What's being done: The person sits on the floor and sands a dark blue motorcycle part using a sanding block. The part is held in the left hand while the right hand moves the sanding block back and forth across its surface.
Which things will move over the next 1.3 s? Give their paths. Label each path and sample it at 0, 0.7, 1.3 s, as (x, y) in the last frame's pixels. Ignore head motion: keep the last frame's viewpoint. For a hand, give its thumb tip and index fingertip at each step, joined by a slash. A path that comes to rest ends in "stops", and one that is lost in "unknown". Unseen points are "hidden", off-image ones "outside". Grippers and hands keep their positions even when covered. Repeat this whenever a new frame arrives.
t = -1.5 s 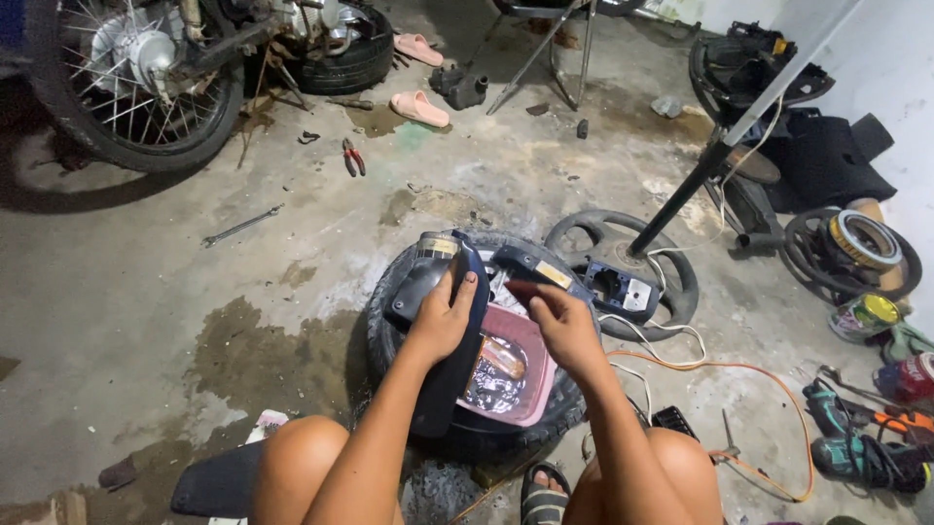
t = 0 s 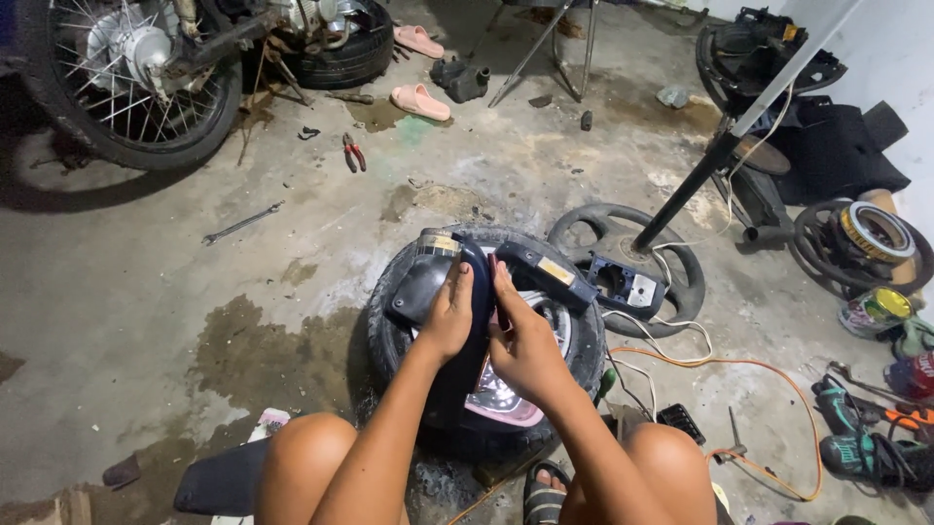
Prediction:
long dark blue motorcycle part: (461, 347) (465, 352) (482, 352)
left hand: (464, 267)/(469, 259) (469, 268)/(469, 263) (494, 286)/(479, 259)
right hand: (495, 332)/(493, 268) (495, 337)/(497, 269) (511, 296)/(505, 261)

